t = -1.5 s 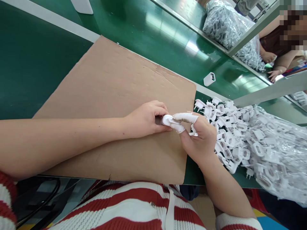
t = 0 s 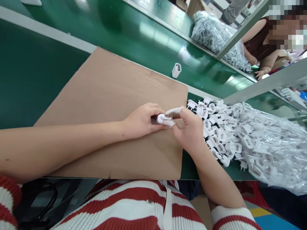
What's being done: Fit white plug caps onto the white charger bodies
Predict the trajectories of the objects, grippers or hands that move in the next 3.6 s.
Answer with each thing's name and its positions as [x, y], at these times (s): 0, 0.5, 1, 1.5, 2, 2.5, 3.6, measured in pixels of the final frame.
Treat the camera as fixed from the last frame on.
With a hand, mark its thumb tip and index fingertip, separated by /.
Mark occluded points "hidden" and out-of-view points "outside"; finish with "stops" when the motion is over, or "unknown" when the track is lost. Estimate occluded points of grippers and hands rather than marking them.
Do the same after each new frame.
white charger body: [161, 119] [162, 41] stops
white plug cap: [164, 118] [150, 40] [140, 36] stops
white charger body: [177, 70] [177, 70] [169, 56] [171, 115] [170, 118] stops
white plug cap: hidden hidden [202, 105] [195, 104] [181, 110] [173, 115] [171, 117]
left hand: [171, 127]/[168, 122] [163, 54]/[148, 49] [174, 60]/[165, 58] [173, 123]/[174, 108] [171, 124]/[171, 119] [171, 124]/[170, 120] [167, 114]/[173, 114]
right hand: [176, 120]/[169, 117] [197, 115]/[188, 104] [203, 101]/[198, 99] [196, 106]/[198, 100] [183, 114]/[187, 98] [182, 117]/[174, 106] [180, 121]/[173, 106]

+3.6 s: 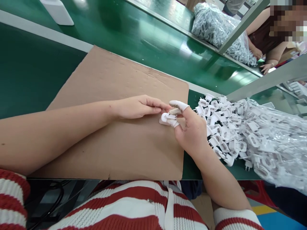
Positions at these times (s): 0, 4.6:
white charger body: [166, 120] [76, 3]
white plug cap: [168, 118] outside
right hand: [178, 121]/[170, 106] [200, 113]/[194, 110]

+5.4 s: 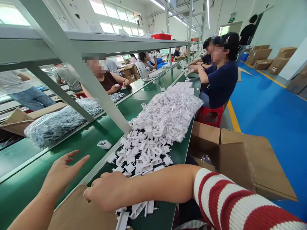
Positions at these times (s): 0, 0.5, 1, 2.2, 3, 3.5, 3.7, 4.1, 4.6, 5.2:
white charger body: [104, 145] [99, 149] [55, 207] outside outside outside outside outside stops
white charger body: hidden hidden hidden hidden [94, 153] [94, 153] [94, 153] [94, 153] [85, 159] outside
white plug cap: hidden hidden hidden hidden hidden hidden hidden [97, 188] [103, 179] [84, 216]
right hand: [101, 200]/[95, 201] [99, 206]/[98, 207] [96, 202]/[91, 207] outside outside [118, 179]/[113, 177] [119, 179]/[111, 180] [103, 188]/[85, 194] [87, 169]/[92, 180] [85, 227]/[75, 219]

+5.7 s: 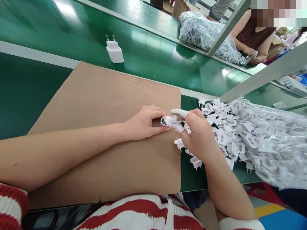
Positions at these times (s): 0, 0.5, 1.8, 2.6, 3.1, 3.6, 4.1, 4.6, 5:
white charger body: [166, 122] [163, 122] [162, 123] [178, 125] [164, 63] [72, 36] stops
white plug cap: [170, 121] [167, 119] [166, 122] [183, 122] [180, 58] [167, 51] stops
white charger body: outside outside outside outside outside outside [203, 81] [162, 126] [158, 125]
white plug cap: hidden hidden hidden hidden [181, 136] [184, 123] [201, 114] [182, 124] [159, 125]
left hand: [170, 129]/[169, 122] [170, 129]/[169, 124] [170, 128]/[169, 124] [174, 127]/[171, 120] [162, 68]/[155, 62] [190, 84]/[183, 64] [187, 84]/[189, 73] [163, 133]/[163, 116] [163, 133]/[164, 127]
right hand: [181, 124]/[173, 117] [176, 121]/[171, 115] [179, 124]/[173, 122] [178, 132]/[178, 111] [191, 138]/[184, 136] [189, 128]/[185, 120] [195, 117]/[190, 103] [181, 122]/[176, 113] [169, 126]/[163, 115]

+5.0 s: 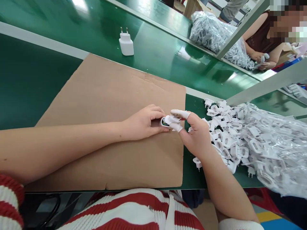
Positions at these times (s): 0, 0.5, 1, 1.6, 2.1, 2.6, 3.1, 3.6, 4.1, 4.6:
white charger body: [166, 122] [163, 122] [163, 122] [181, 126] [216, 88] [193, 66] [230, 58] stops
white plug cap: [171, 121] [165, 121] [164, 121] [184, 124] [209, 80] [194, 58] [246, 47] stops
white charger body: [279, 108] [279, 108] [279, 108] [279, 108] [279, 108] [279, 108] [279, 108] [218, 80] [172, 122] [167, 123]
white plug cap: hidden hidden hidden hidden hidden [180, 98] [176, 102] [193, 98] [187, 106] [181, 118]
left hand: [170, 130]/[170, 124] [170, 129]/[169, 126] [170, 129]/[169, 126] [171, 129]/[172, 120] [175, 83]/[170, 74] [171, 64]/[162, 51] [206, 84]/[207, 69] [209, 85]/[204, 77] [173, 128]/[163, 118] [170, 132]/[169, 122]
right hand: [177, 123]/[172, 112] [176, 122]/[168, 116] [176, 123]/[168, 118] [175, 126]/[170, 113] [198, 114]/[203, 106] [194, 120]/[191, 115] [195, 114]/[191, 110] [211, 105]/[219, 90] [208, 113]/[201, 105] [182, 122]/[187, 109]

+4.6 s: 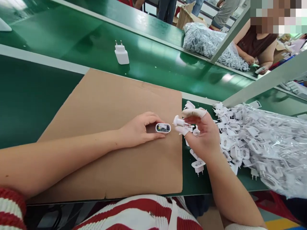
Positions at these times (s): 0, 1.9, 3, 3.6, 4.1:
white charger body: [163, 128] [162, 110] [138, 66] stops
white plug cap: [179, 121] [159, 104] [136, 58] stops
white plug cap: hidden hidden [177, 122] [177, 114] [179, 121]
left hand: [167, 136]/[166, 127] [171, 115]/[166, 106] [175, 121]/[173, 115] [175, 116]/[174, 124] [176, 121]/[184, 119]
right hand: [177, 126]/[181, 114] [189, 122]/[187, 114] [179, 121]/[174, 110] [177, 121]/[185, 101] [184, 121]/[181, 108]

